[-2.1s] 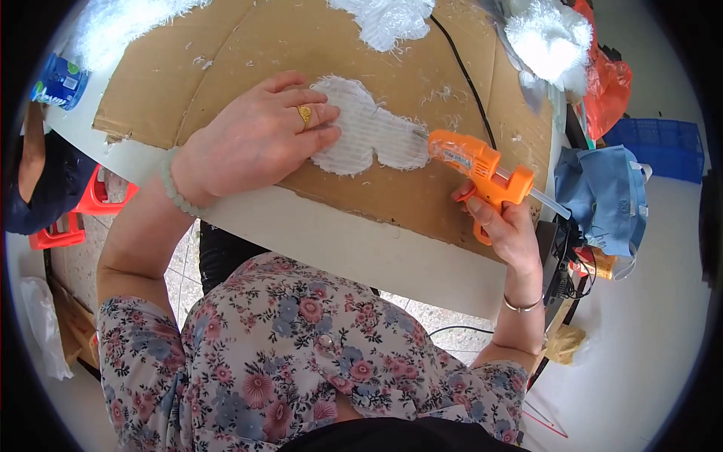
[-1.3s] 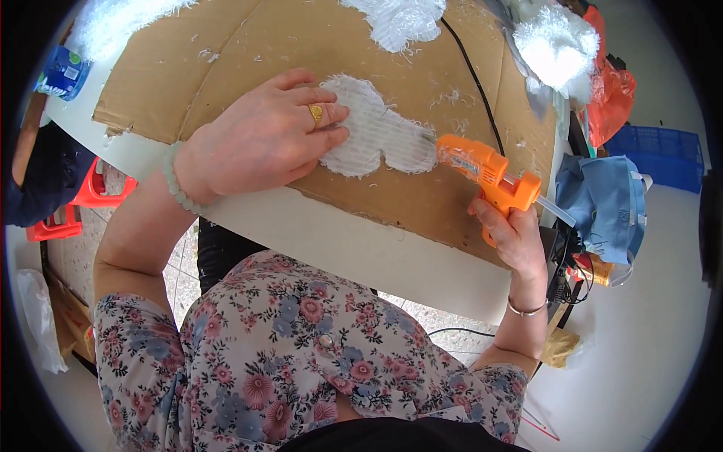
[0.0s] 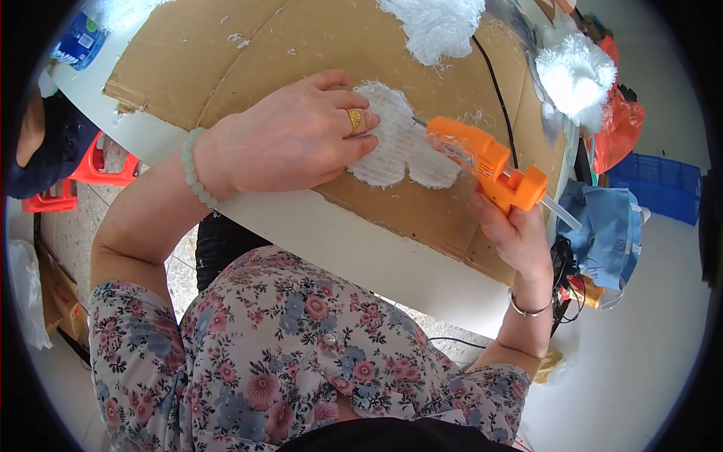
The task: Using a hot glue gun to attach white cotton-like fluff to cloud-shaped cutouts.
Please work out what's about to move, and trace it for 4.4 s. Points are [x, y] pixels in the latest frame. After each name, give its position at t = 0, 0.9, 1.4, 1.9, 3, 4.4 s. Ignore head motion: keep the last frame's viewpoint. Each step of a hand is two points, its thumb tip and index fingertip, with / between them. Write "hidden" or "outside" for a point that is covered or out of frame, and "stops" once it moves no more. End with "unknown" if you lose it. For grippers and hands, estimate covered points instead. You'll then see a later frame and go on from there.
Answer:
orange hot glue gun: [490, 165] [472, 152] [459, 136] [470, 143] [459, 132] [473, 146]
left hand: [340, 151]/[361, 137] [339, 155]/[360, 139] [339, 157]/[358, 142] [346, 158]/[367, 141] [336, 158]/[359, 144] [334, 159]/[349, 144]
right hand: [473, 200]/[477, 188] [463, 187]/[466, 175] [452, 176]/[456, 159] [465, 187]/[462, 174] [450, 175]/[458, 162] [474, 191]/[470, 171]

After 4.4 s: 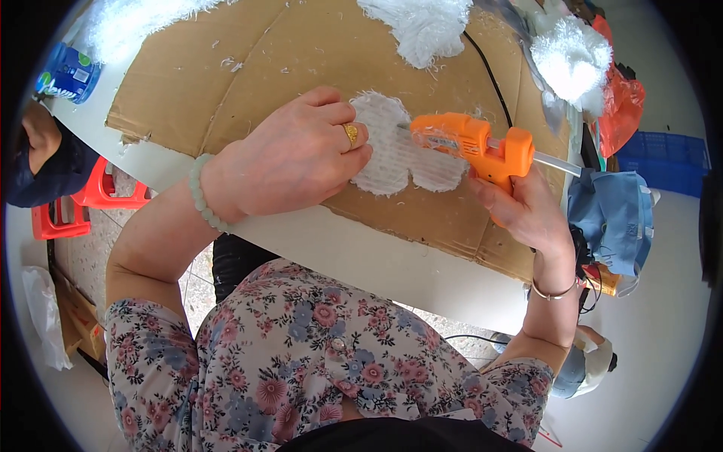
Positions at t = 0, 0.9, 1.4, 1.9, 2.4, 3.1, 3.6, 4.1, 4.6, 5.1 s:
orange hot glue gun: [474, 144] [467, 131] [490, 125] [474, 119] [450, 128] [476, 155] [445, 138] [434, 105] [447, 105] [460, 99]
right hand: [479, 189]/[474, 169] [459, 176]/[460, 159] [481, 158]/[466, 141] [463, 154]/[445, 132] [439, 165]/[426, 141] [459, 185]/[453, 165] [437, 178]/[428, 154] [420, 143]/[415, 128] [427, 138]/[424, 118] [435, 137]/[430, 110]

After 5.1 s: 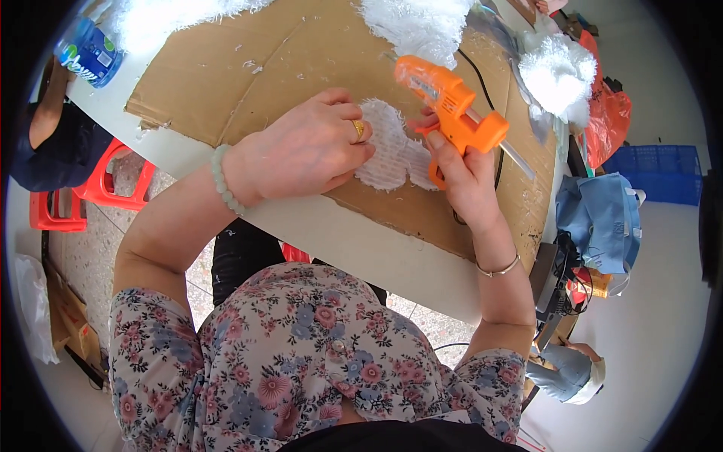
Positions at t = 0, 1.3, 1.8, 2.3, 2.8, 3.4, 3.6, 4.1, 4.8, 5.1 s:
orange hot glue gun: [454, 104] [506, 111] [436, 137] [438, 122] [439, 122] [441, 121] [443, 127] [443, 134] [497, 141] [508, 139]
white fuzzy cloud-shaped fabric cutout: [395, 147] [395, 147] [395, 147] [395, 147] [395, 147] [395, 147] [395, 147] [395, 147] [395, 147] [418, 137]
left hand: [349, 164]/[354, 156] [352, 161]/[351, 152] [354, 165]/[359, 146] [358, 156]/[361, 141] [359, 152]/[371, 136] [364, 153]/[367, 139] [366, 153]/[368, 139] [362, 153]/[366, 140] [347, 86]/[352, 83] [361, 89]/[365, 82]
right hand: [432, 136]/[428, 114] [484, 144]/[469, 124] [427, 173]/[427, 161] [426, 148]/[429, 141] [428, 151]/[432, 153] [431, 148]/[434, 154] [434, 155]/[437, 160] [436, 164]/[438, 166] [484, 164]/[470, 170] [501, 156]/[477, 148]

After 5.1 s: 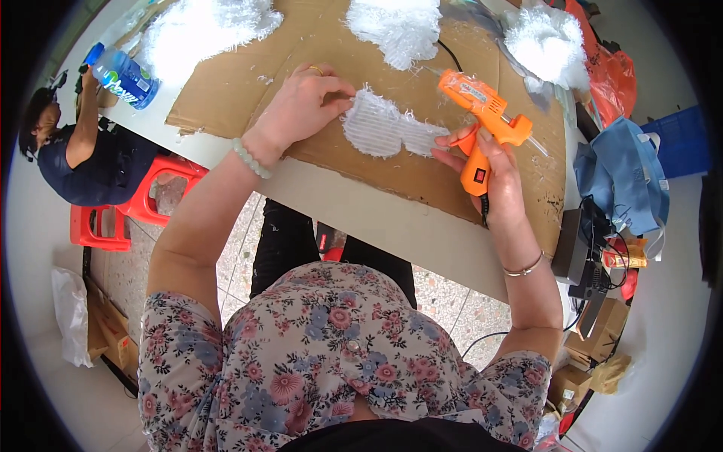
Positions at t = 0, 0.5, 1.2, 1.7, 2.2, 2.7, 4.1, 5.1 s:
orange hot glue gun: [489, 112] [477, 113] [466, 115] [462, 114] [442, 140] [436, 142] [404, 144] [401, 138]
white fuzzy cloud-shaped fabric cutout: [391, 125] [391, 127] [384, 128] [382, 129] [367, 131] stops
left hand: [345, 100]/[348, 94] [340, 86]/[345, 84] [321, 126]/[325, 117] [328, 125]/[348, 118] [323, 112]/[342, 111] [321, 111]/[343, 110] [329, 105]/[348, 103] [330, 105]/[352, 101]
right hand: [485, 130]/[462, 130] [475, 129]/[451, 128] [465, 128]/[439, 132] [458, 138]/[436, 135] [437, 170]/[436, 161] [435, 172]/[436, 165] [405, 173]/[413, 163] [403, 169]/[410, 157]

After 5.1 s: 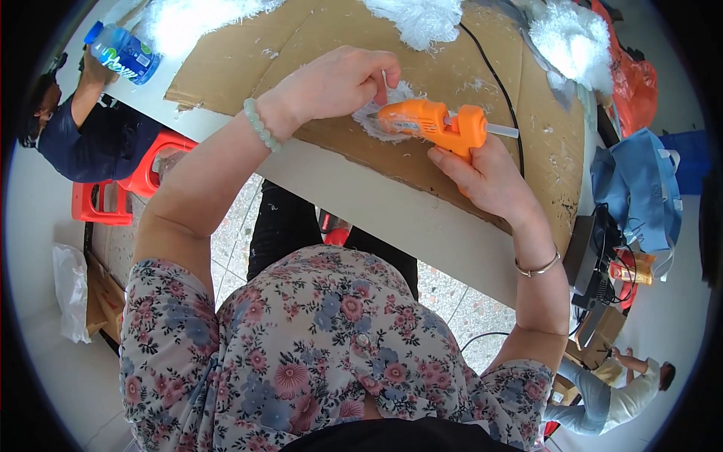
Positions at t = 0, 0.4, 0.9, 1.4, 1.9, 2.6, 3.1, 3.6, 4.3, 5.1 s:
orange hot glue gun: [436, 123] [433, 117] [509, 140] [500, 82] [484, 85] [474, 85] [468, 82] stops
white fuzzy cloud-shaped fabric cutout: [395, 114] [395, 114] [395, 114] [410, 111] [400, 109] [398, 106] [393, 105] stops
left hand: [362, 82]/[385, 80] [368, 81]/[390, 80] [366, 81]/[387, 82] [369, 111]/[371, 96] [367, 145]/[380, 135] [368, 119]/[379, 107] [374, 105]/[378, 99] [377, 125]/[382, 114] [343, 119]/[350, 112] [319, 73]/[316, 58]
right hand: [436, 155]/[443, 143] [433, 150]/[440, 138] [502, 168]/[498, 168] [502, 92]/[473, 83] [482, 92]/[455, 86] [470, 92]/[447, 88] [462, 90]/[437, 88] [463, 90]/[440, 86] [464, 92]/[440, 88] [457, 96]/[436, 93]

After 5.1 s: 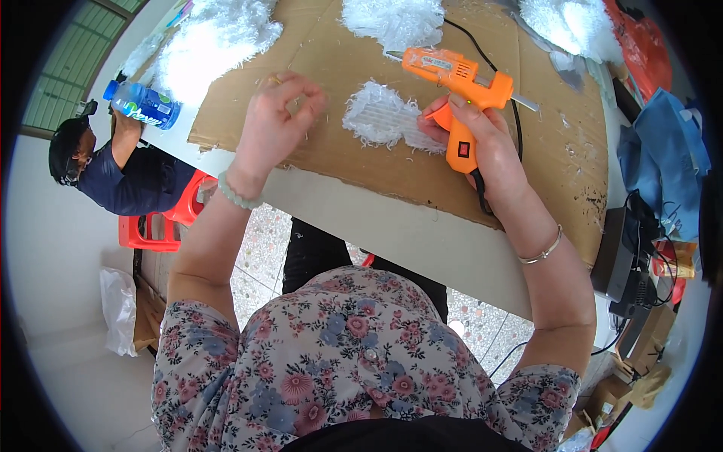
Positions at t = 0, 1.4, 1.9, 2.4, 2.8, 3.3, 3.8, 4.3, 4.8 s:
orange hot glue gun: [462, 82] [456, 81] [453, 77] [458, 79] [458, 78] [459, 80] [457, 77] [480, 70] [511, 76]
white fuzzy cloud-shaped fabric cutout: [393, 118] [391, 121] [398, 118] [389, 119] [390, 122] [393, 123] [390, 122] [398, 124] [419, 133]
left hand: [320, 100]/[315, 86] [368, 108]/[367, 104] [380, 130]/[383, 126] [343, 78]/[352, 68] [354, 104]/[372, 99] [352, 98]/[368, 95] [342, 90]/[365, 89] [361, 89]/[378, 91] [391, 122]/[405, 117]
right hand: [455, 97]/[436, 98] [451, 93]/[432, 97] [448, 91]/[429, 96] [452, 90]/[432, 99] [455, 91]/[431, 99] [459, 91]/[434, 99] [458, 91]/[435, 101] [480, 85]/[451, 87] [504, 82]/[479, 80]

